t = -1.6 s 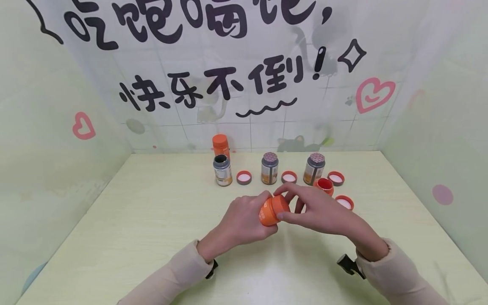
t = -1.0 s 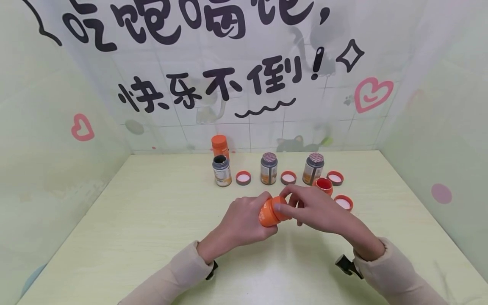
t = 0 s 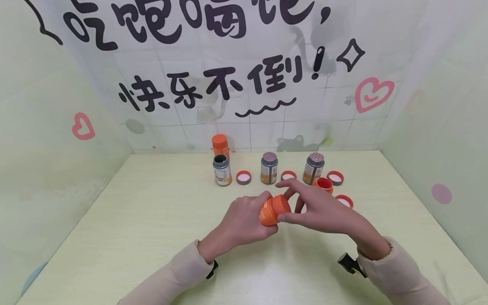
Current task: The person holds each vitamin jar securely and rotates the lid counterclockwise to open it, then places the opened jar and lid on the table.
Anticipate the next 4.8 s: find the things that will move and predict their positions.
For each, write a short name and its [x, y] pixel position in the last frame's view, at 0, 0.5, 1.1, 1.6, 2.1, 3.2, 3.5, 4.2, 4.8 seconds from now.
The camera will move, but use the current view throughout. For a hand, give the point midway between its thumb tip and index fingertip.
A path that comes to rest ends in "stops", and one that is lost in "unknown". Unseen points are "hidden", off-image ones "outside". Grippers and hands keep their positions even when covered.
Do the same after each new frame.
orange vitamin jar with foil seal: [267, 213] [267, 213] [268, 212] [263, 191] [271, 183] [271, 191] stops
orange jar lid: [281, 206] [281, 207] [287, 205] [296, 198] [300, 198] [300, 197] [294, 195] [288, 198] [284, 200]
left hand: [268, 215] [267, 216] [267, 215] [269, 194] [270, 177] [267, 183] [258, 173] [199, 146] [195, 148]
right hand: [269, 203] [268, 207] [275, 208] [285, 199] [288, 198] [287, 196] [283, 197] [275, 197] [276, 200]

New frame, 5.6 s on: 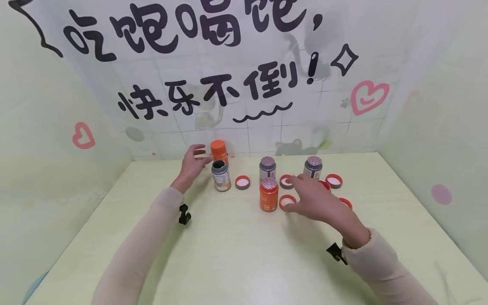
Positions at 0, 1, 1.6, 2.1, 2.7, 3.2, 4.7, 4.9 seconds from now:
orange vitamin jar: [220, 156] [213, 156] [194, 160] [206, 175] [254, 198] [266, 212] [264, 211] [264, 209]
orange jar lid: [218, 145] [212, 145] [197, 145] [210, 158] [265, 188] [275, 200] [276, 196] [275, 195]
left hand: [201, 152] [207, 150] [192, 149] [211, 164] [261, 198] [265, 210] stops
right hand: [278, 196] [267, 204] [265, 207] [264, 202] [261, 188] [265, 201] [270, 200] [270, 201]

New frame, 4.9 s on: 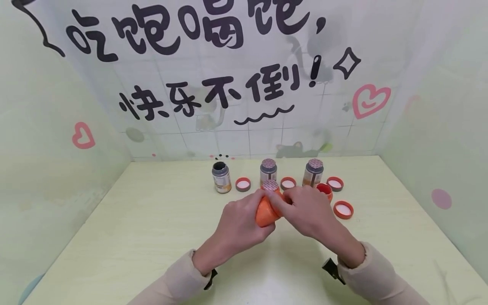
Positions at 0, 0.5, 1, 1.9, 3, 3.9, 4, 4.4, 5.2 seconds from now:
orange jar lid: [278, 199] [279, 203] [279, 206] stops

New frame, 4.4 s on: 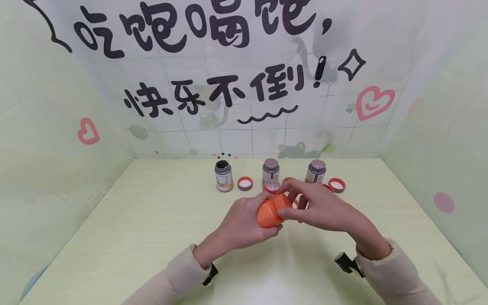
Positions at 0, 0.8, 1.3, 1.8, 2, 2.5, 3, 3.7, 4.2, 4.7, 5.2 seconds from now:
orange vitamin jar: [268, 214] [268, 214] [269, 216] [267, 214] [267, 213] [264, 203] [243, 190] [219, 193] [221, 196] stops
orange jar lid: [283, 206] [283, 206] [285, 208] [283, 206] [283, 206] [286, 200] [288, 198] [284, 200] [281, 199] [263, 197] [239, 200]
left hand: [272, 214] [272, 215] [271, 215] [270, 214] [270, 214] [265, 206] [246, 187] [217, 187] [220, 192] [203, 187] [185, 174]
right hand: [271, 205] [272, 207] [271, 206] [272, 209] [272, 210] [276, 204] [276, 201] [274, 200] [270, 200] [250, 199] [231, 199]

